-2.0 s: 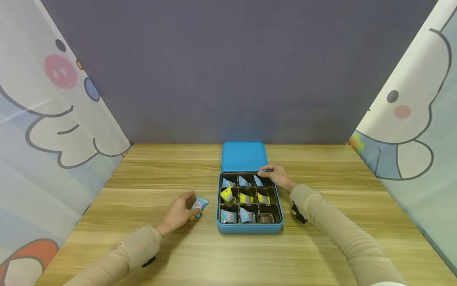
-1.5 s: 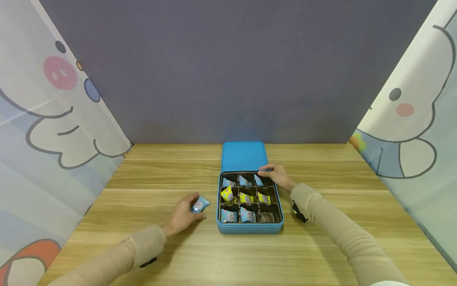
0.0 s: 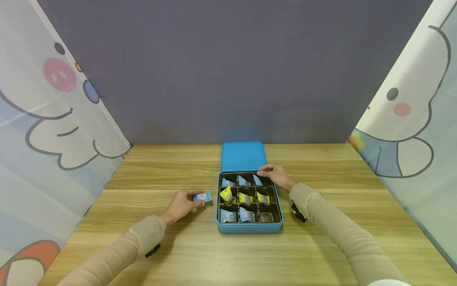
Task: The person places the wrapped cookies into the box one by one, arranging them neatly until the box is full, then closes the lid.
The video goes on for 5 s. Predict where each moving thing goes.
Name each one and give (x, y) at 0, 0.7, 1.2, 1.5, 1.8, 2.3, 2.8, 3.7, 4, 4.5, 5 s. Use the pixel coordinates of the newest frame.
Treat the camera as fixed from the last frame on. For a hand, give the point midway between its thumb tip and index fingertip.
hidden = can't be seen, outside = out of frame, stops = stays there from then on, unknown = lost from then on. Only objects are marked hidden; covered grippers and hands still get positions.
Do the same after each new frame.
light blue wrapped cookie: (203, 197) (212, 192) (230, 196) (240, 199) (249, 201) (261, 204) (266, 210) (270, 212) stops
left hand: (201, 201) (212, 195) (231, 201) (242, 204) (251, 206) (264, 208) (269, 214) (273, 217) stops

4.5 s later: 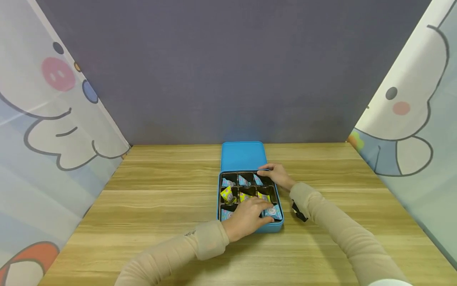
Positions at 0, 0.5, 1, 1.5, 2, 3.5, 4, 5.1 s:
left hand: (276, 217) (275, 216) (274, 215) (274, 215) (274, 215) (234, 195) (207, 160) (222, 149)
right hand: (257, 172) (257, 172) (257, 172) (257, 172) (257, 172) (272, 162) (283, 156) (269, 150)

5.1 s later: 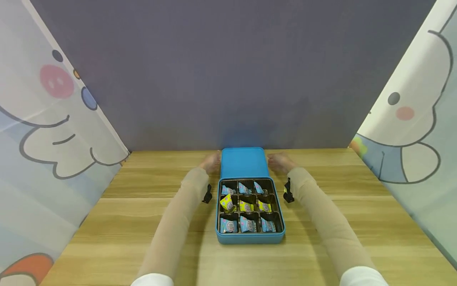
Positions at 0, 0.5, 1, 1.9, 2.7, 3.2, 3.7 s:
blue square box lid: (244, 163) (244, 163) (244, 163) (244, 155) (243, 142) (245, 144) (248, 159)
left hand: (222, 155) (222, 154) (219, 163) (219, 157) (214, 142) (216, 146) (216, 158)
right hand: (270, 156) (268, 157) (270, 161) (268, 154) (270, 142) (272, 145) (281, 155)

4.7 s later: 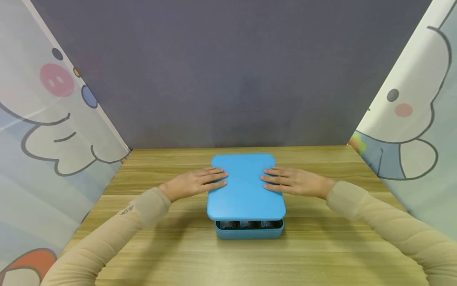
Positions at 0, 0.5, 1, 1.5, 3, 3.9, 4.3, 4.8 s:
blue square box lid: (245, 186) (246, 195) (247, 194) (247, 196) (248, 199) stops
left hand: (214, 185) (216, 193) (218, 194) (220, 196) (220, 200) (223, 177) stops
right hand: (275, 185) (275, 197) (275, 197) (273, 199) (273, 202) (268, 174) stops

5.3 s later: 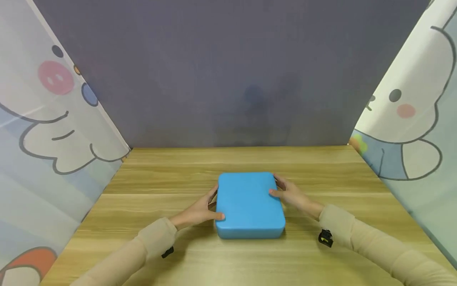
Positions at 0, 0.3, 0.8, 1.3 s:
right hand: (272, 184) (276, 198) (278, 204) (277, 208)

